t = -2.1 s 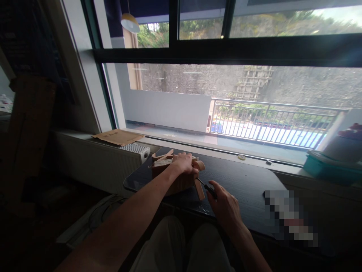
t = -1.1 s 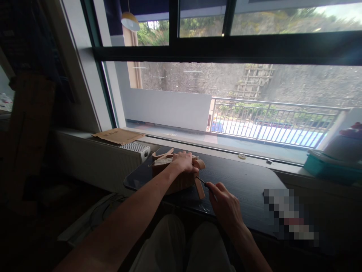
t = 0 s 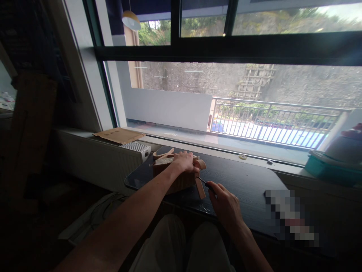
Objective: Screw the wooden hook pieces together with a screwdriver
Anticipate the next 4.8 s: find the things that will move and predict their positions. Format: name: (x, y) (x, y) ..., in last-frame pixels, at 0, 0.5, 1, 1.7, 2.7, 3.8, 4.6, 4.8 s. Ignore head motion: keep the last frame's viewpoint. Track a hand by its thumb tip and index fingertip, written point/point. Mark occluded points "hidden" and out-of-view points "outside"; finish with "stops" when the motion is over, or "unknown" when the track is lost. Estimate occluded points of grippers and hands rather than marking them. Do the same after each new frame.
right hand: (211, 190)/(207, 183) (212, 191)/(208, 182) (212, 192)/(210, 185) (214, 188)/(217, 184) (213, 190)/(214, 183) stops

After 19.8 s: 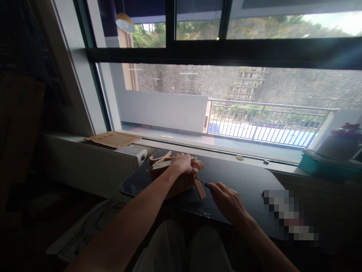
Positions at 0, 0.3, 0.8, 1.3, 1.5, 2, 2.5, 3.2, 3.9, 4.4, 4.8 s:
right hand: (214, 191)/(208, 186) (211, 188)/(208, 182) (214, 187)/(206, 183) (210, 187)/(206, 182) (212, 186)/(207, 185) (211, 187)/(207, 181) stops

